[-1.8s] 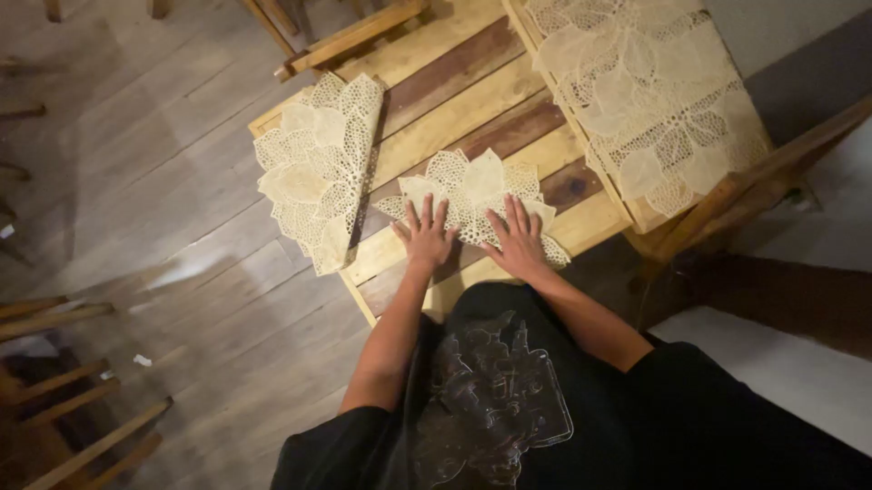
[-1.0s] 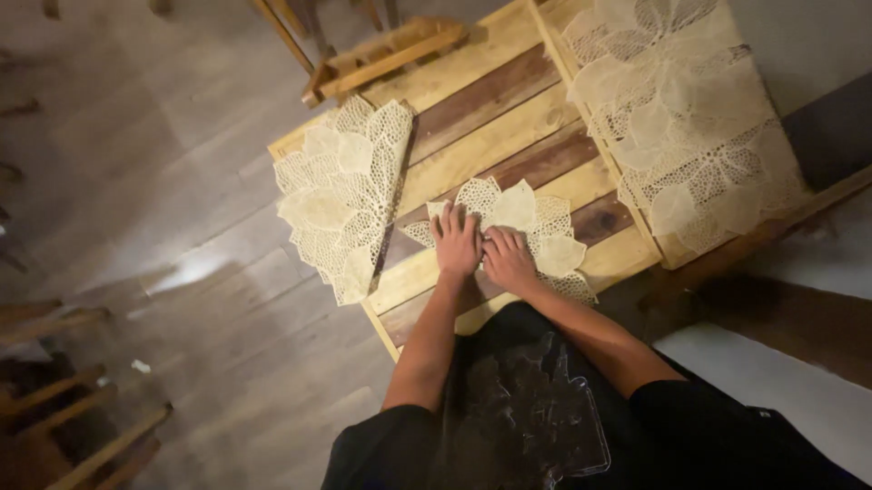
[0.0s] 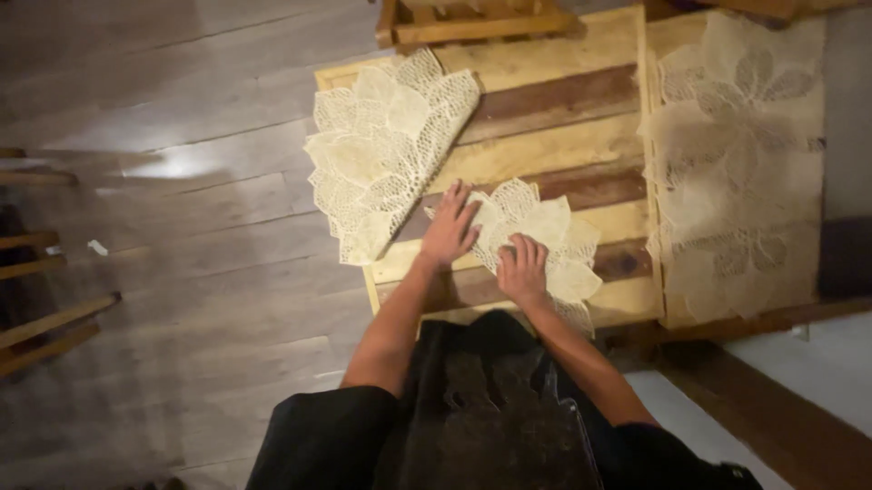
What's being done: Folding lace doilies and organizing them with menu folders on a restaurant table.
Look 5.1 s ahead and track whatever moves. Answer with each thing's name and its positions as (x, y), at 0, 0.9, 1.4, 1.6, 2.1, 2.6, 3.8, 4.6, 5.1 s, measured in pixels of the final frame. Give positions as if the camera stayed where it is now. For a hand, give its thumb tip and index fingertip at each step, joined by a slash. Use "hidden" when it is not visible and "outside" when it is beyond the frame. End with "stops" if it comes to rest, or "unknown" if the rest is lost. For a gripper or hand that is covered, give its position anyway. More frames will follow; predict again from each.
cream lace doily: (522, 240) (545, 289) (523, 305) (523, 304) (550, 314) (555, 321) (526, 323) (379, 180) (405, 113)
left hand: (477, 229)/(478, 201) (502, 255)/(497, 223) (504, 322)/(509, 285) (508, 319)/(511, 283) (534, 325)/(534, 287) (529, 345)/(541, 303) (497, 330)/(492, 325) (407, 225)/(403, 214) (436, 190)/(421, 159)
right hand: (500, 263)/(502, 251) (521, 285)/(524, 270) (522, 319)/(531, 295) (529, 319)/(539, 295) (565, 340)/(575, 316) (581, 327)/(587, 303) (567, 292)/(567, 275) (492, 151)/(486, 130) (475, 228)/(473, 198)

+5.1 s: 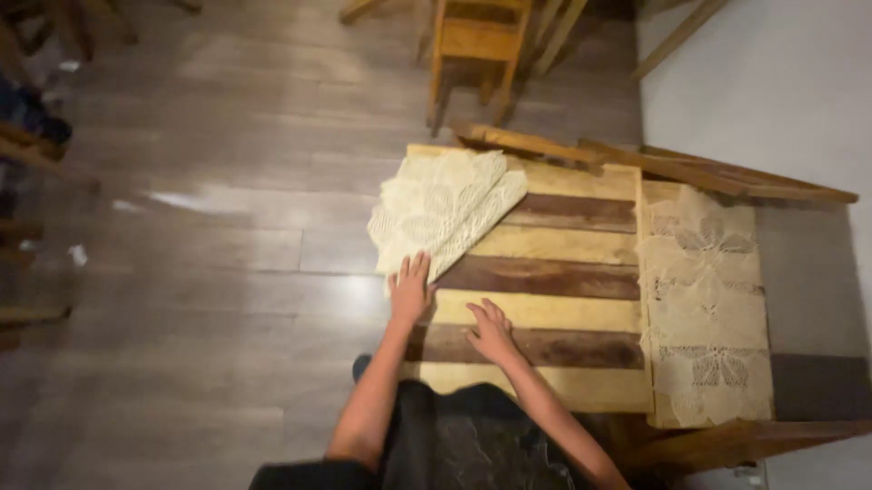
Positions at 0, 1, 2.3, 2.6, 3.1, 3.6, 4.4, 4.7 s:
cream lace doily: (436, 211) (450, 237) (426, 296) stops
cream lace doily: (711, 357) (711, 357) (711, 357) (711, 357) (711, 357) (686, 362) (519, 348) (527, 345)
left hand: (437, 291)/(428, 259) (431, 302)/(439, 291) (540, 365)/(518, 320) (507, 374)/(500, 328) (528, 397)/(523, 360) (567, 410)/(577, 386) (496, 407)/(499, 371) (504, 428)/(510, 393)
right hand: (470, 334)/(471, 303) (461, 308)/(455, 264) (544, 361)/(540, 335) (531, 383)/(526, 352) (569, 414)/(571, 400) (623, 404)/(651, 381) (520, 435)/(500, 398) (531, 463)/(514, 411)

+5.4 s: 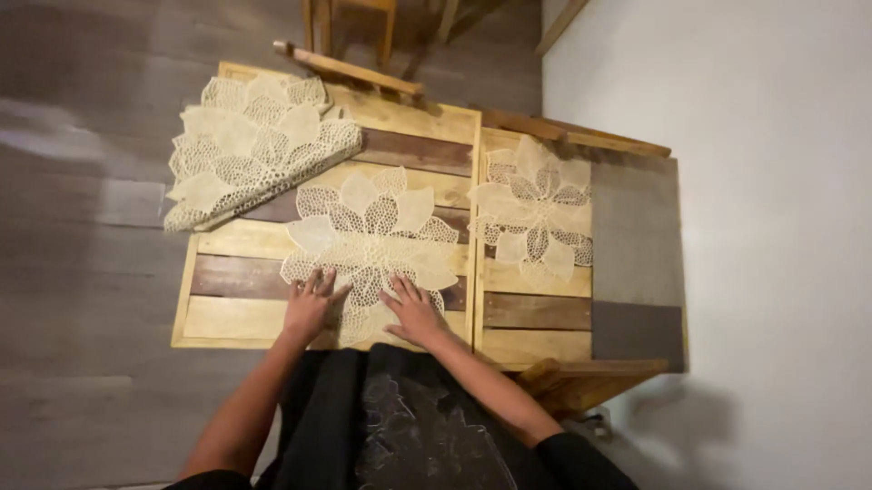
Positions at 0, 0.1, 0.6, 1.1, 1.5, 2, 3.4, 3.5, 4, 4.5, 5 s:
cream lace doily: (375, 252) (369, 254) (388, 252) (415, 258) (418, 260) (418, 242) (392, 209) (379, 183) (372, 195) (355, 203) (350, 205)
left hand: (330, 318)/(351, 284) (332, 323)/(347, 288) (381, 297)/(383, 293) (373, 279)/(370, 261) (378, 271)/(377, 265) (416, 308)/(412, 274) (359, 267)/(378, 241) (349, 257)/(365, 225) (349, 289)/(356, 252) (348, 274)/(338, 258) (364, 246)/(357, 252)
right hand: (385, 330)/(379, 290) (388, 332)/(380, 297) (412, 301)/(412, 276) (404, 307)/(400, 273) (402, 303)/(413, 262) (408, 303)/(406, 262) (425, 258)/(408, 239) (412, 246)/(395, 223) (391, 285)/(379, 260) (370, 283)/(362, 264) (376, 261)/(387, 269)

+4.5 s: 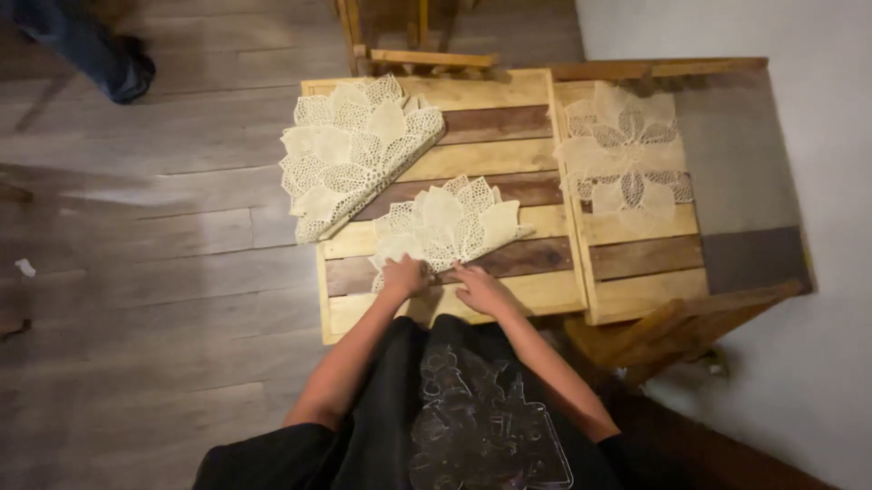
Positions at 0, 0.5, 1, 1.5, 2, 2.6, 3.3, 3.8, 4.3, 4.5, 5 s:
cream lace doily: (447, 231) (441, 229) (450, 230) (452, 239) (455, 241) (456, 249) (448, 243) (460, 257) (464, 271) (468, 267) (480, 267)
left hand: (432, 281)/(421, 265) (446, 255)/(439, 260) (432, 248)/(434, 255) (430, 252)/(435, 263) (436, 248)/(439, 264) (447, 260)/(454, 270) (447, 245)/(460, 268) (458, 265)/(470, 286) (435, 306)/(447, 306) (435, 302)/(448, 304) (439, 296)/(447, 304)
right hand: (457, 292)/(447, 273) (458, 267)/(469, 273) (473, 242)/(479, 252) (477, 246)/(483, 251) (479, 250)/(485, 256) (478, 256)/(484, 263) (460, 266)/(465, 271) (472, 278)/(475, 285) (480, 287)/(490, 292) (485, 280)/(497, 286) (486, 292)/(494, 306)

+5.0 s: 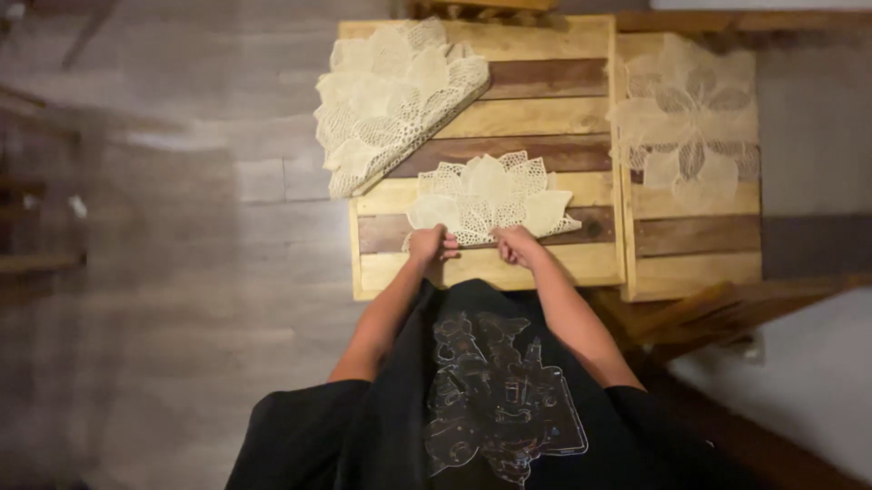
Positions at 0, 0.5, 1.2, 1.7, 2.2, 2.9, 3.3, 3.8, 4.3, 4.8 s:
cream lace doily: (488, 204) (489, 183) (508, 183) (443, 65) (406, 108) stops
cream lace doily: (689, 125) (689, 125) (689, 125) (689, 125) (689, 125) (689, 125) (711, 119) (716, 127) (568, 170) (565, 141)
left hand: (444, 228)/(452, 237) (432, 212)/(437, 213) (436, 212)/(441, 203) (411, 153)/(399, 125) (459, 216)/(464, 205) (541, 227)/(545, 190) (576, 239)/(575, 198) (585, 221)/(578, 188) (533, 183)/(527, 166) (512, 181)/(518, 157)
right hand: (492, 230)/(499, 244) (489, 218)/(483, 226) (501, 196)/(505, 211) (477, 122)/(478, 134) (476, 212)/(473, 219) (600, 197)/(623, 176) (617, 204)/(649, 167) (626, 200)/(666, 173) (551, 221)/(546, 210) (587, 185)/(604, 166)

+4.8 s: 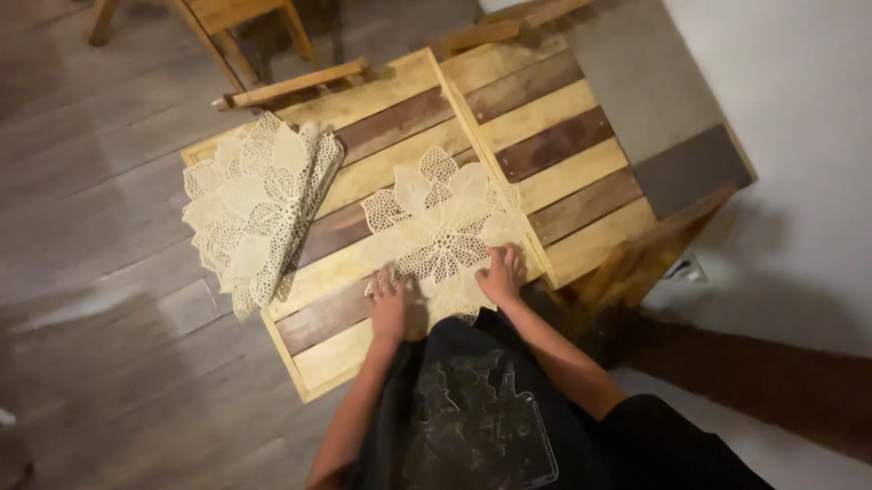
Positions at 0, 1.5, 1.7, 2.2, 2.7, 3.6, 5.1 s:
cream lace doily: (444, 238) (476, 238) (460, 245) (432, 244) (439, 251) (440, 232) (425, 228)
left hand: (408, 295)/(403, 273) (399, 250)/(400, 254) (396, 242)/(391, 240) (429, 285)/(417, 261) (431, 292)/(405, 257) (429, 276)/(405, 241) (407, 277)/(407, 258)
right hand: (480, 274)/(488, 252) (460, 301)/(442, 284) (457, 283)/(436, 256) (446, 282)/(433, 258) (448, 284)/(441, 258) (453, 265)/(444, 227) (447, 249)/(450, 217)

